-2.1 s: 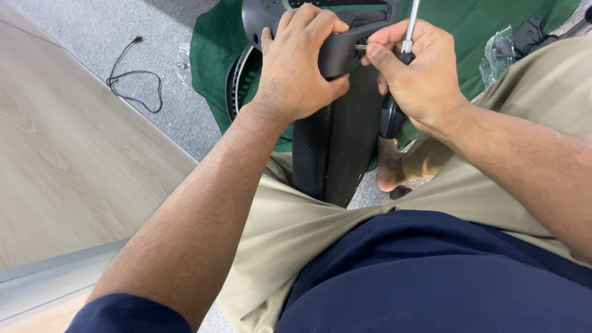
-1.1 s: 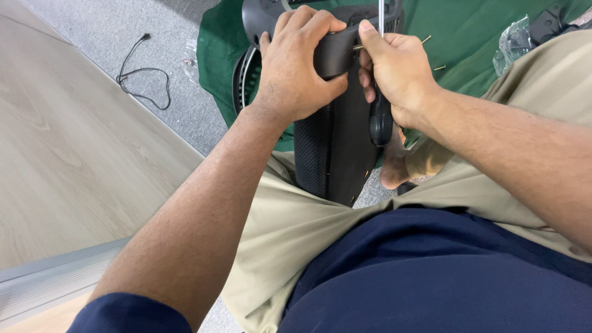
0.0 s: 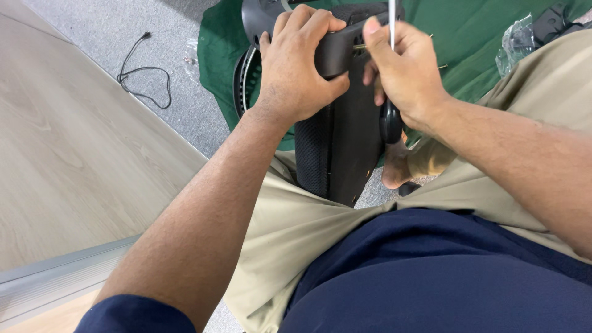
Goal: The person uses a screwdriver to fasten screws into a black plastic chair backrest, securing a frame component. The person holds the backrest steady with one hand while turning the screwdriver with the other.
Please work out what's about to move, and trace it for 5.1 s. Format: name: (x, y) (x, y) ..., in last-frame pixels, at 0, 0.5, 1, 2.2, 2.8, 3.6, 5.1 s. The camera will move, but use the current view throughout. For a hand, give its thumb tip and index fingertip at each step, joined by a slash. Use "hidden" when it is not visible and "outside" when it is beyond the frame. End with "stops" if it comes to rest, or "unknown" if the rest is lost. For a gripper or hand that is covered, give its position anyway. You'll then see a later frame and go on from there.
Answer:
black-handled screwdriver: (391, 65) (386, 65) (394, 56) (400, 59) (370, 81) (379, 65) (379, 59)
brass screw: (359, 46) (362, 48) (355, 47) (363, 52) (344, 90) (349, 77) (330, 44)
black plastic armrest frame: (326, 28) (327, 28) (325, 28) (298, 33) (312, 47) (318, 33) (309, 27)
left hand: (342, 77)/(336, 26) (343, 76)/(338, 26) (341, 77)/(337, 25) (291, 84)/(265, 33) (317, 112)/(292, 55) (299, 92)/(293, 25) (304, 77)/(297, 35)
right hand: (369, 29)/(367, 52) (370, 19)/(365, 65) (360, 40)/(368, 49) (368, 44)/(358, 34) (355, 81)/(336, 37) (363, 69)/(335, 31) (342, 40)/(342, 43)

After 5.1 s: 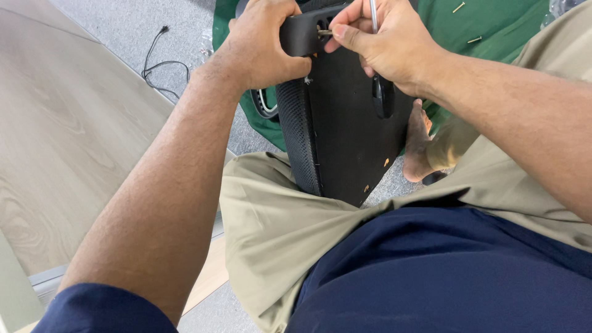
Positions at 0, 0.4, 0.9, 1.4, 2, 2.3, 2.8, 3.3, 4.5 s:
black-handled screwdriver: (377, 44) (377, 41) (368, 46) (363, 53) (363, 51) (366, 50) (370, 64) (387, 45) (469, 34)
brass screw: (325, 32) (327, 32) (325, 32) (326, 31) (328, 30) (329, 33) (332, 38) (361, 26) (367, 17)
black plastic armrest frame: (305, 17) (308, 17) (311, 13) (311, 12) (313, 13) (312, 10) (317, 4) (327, 0) outside
left hand: (303, 69)/(294, 26) (306, 69)/(299, 29) (311, 64)/(300, 13) (312, 61)/(300, 12) (316, 58)/(302, 16) (321, 56)/(303, 11) (329, 55)/(305, 24) (358, 38)/outside (361, 26)/outside
right hand: (337, 27)/(338, 31) (335, 22)/(338, 28) (327, 30)/(335, 43) (334, 18)/(338, 49) (332, 14)/(338, 49) (325, 25)/(343, 34) (338, 24)/(343, 60) (408, 77)/(388, 47) (496, 61)/(493, 44)

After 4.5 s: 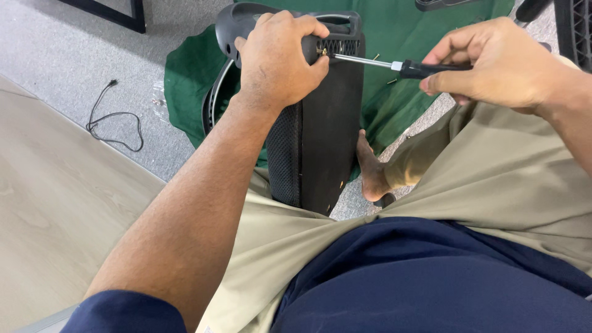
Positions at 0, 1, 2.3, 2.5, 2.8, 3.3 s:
black-handled screwdriver: (407, 68) (402, 73) (398, 64) (397, 67) (399, 59) (399, 72)
brass screw: (327, 54) (325, 55) (322, 45) (323, 44) (324, 43) (328, 42)
left hand: (322, 60)/(321, 35) (314, 73)/(306, 33) (315, 66)/(256, 23) (312, 67)/(257, 24) (316, 62)/(242, 19) (298, 36)/(227, 42)
right hand: (429, 89)/(425, 76) (407, 93)/(424, 76) (400, 64)/(406, 89) (401, 62)/(408, 93) (401, 74)/(418, 65) (400, 67)/(406, 100)

